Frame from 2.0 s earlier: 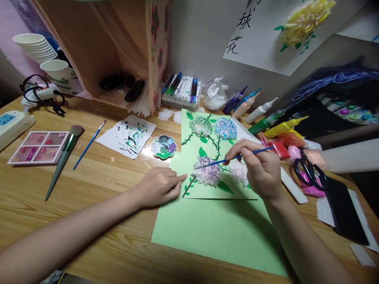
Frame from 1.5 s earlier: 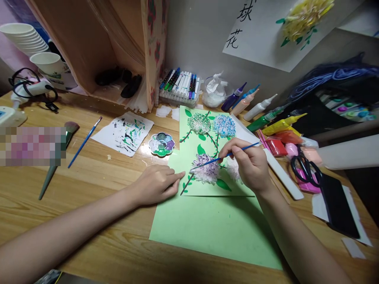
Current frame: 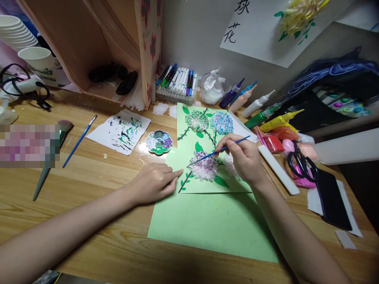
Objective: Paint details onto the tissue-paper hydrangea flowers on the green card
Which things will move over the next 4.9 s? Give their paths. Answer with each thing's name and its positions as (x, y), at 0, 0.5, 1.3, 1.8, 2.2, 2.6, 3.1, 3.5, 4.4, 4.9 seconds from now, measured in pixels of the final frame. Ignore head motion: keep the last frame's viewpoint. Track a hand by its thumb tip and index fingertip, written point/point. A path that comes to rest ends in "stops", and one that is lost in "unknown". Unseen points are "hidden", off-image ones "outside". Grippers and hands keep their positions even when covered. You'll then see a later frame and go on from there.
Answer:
thin blue paintbrush: (219, 151) (220, 149) (225, 150) (227, 152) (228, 152) (230, 150) (195, 148) (210, 142) (222, 147) (224, 146)
right hand: (225, 139)/(216, 151) (227, 135)/(218, 148) (234, 139)/(220, 152) (231, 144)/(219, 154) (231, 144)/(219, 155) (233, 143)/(220, 153) (199, 149)/(189, 150) (216, 141)/(202, 145) (228, 137)/(217, 150) (231, 136)/(219, 150)

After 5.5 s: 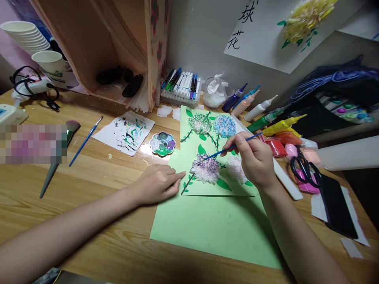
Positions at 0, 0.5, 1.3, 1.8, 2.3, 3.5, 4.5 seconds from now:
thin blue paintbrush: (229, 148) (225, 149) (218, 147) (217, 146) (220, 147) (210, 142) (200, 134)
right hand: (236, 137)/(223, 149) (234, 136)/(222, 150) (224, 134)/(215, 148) (223, 134)/(214, 148) (226, 136)/(216, 150) (213, 129)/(207, 147) (204, 131)/(193, 139)

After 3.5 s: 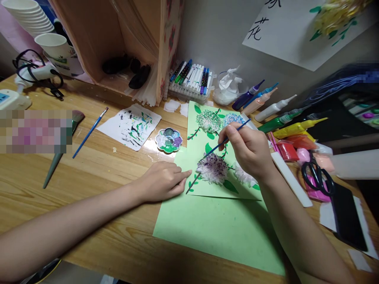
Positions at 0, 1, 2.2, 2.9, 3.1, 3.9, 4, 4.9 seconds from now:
thin blue paintbrush: (224, 141) (215, 132) (256, 199) (270, 201) (266, 199) (205, 149) (198, 146) (272, 149)
left hand: (185, 179)/(191, 176) (183, 180)/(191, 173) (186, 176)/(193, 170) (185, 175)/(194, 170) (186, 176)/(194, 171) (181, 175)/(172, 183) stops
right hand: (228, 128)/(219, 146) (220, 129)/(205, 137) (259, 203)/(253, 202) (270, 203)/(258, 200) (267, 201)/(256, 198) (208, 148)/(198, 153) (202, 145)/(193, 151) (278, 141)/(258, 149)

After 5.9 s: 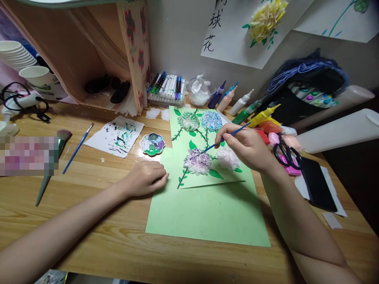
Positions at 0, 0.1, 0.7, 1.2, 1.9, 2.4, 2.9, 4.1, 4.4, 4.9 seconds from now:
thin blue paintbrush: (221, 140) (220, 142) (216, 144) (216, 145) (216, 145) (216, 147) (214, 147) (181, 145) (213, 135) (212, 150)
right hand: (222, 136)/(217, 145) (221, 137)/(215, 146) (217, 141)/(212, 150) (215, 142)/(211, 151) (216, 141)/(211, 150) (216, 143)/(212, 152) (216, 143)/(213, 153) (182, 145)/(173, 148) (213, 130)/(201, 140) (211, 144)/(208, 159)

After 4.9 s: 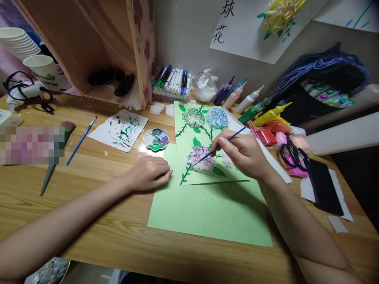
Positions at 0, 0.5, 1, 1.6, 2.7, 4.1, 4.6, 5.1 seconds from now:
thin blue paintbrush: (219, 147) (214, 149) (223, 148) (220, 148) (226, 149) (232, 137) (188, 145) (191, 139)
right hand: (218, 140)/(214, 155) (213, 144)/(210, 157) (221, 145)/(214, 157) (221, 142)/(215, 155) (225, 145)/(218, 155) (232, 134)/(217, 143) (191, 146)/(182, 146) (191, 141)/(182, 143)

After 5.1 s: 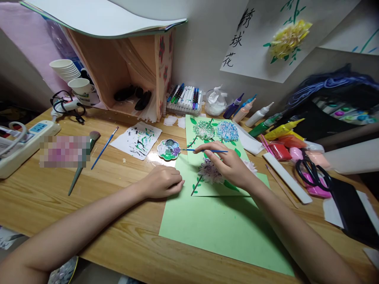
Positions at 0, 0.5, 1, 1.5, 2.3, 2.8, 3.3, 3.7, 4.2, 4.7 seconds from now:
thin blue paintbrush: (204, 151) (203, 152) (248, 147) (247, 166) (258, 164) (255, 161) (249, 162) (251, 162) (250, 161) (256, 161)
right hand: (204, 153)/(195, 155) (205, 152)/(196, 154) (251, 143)/(236, 149) (243, 160)/(238, 173) (254, 155)/(246, 171) (252, 153)/(244, 169) (249, 152)/(242, 168) (249, 152)/(243, 169) (248, 153)/(243, 169) (251, 152)/(246, 169)

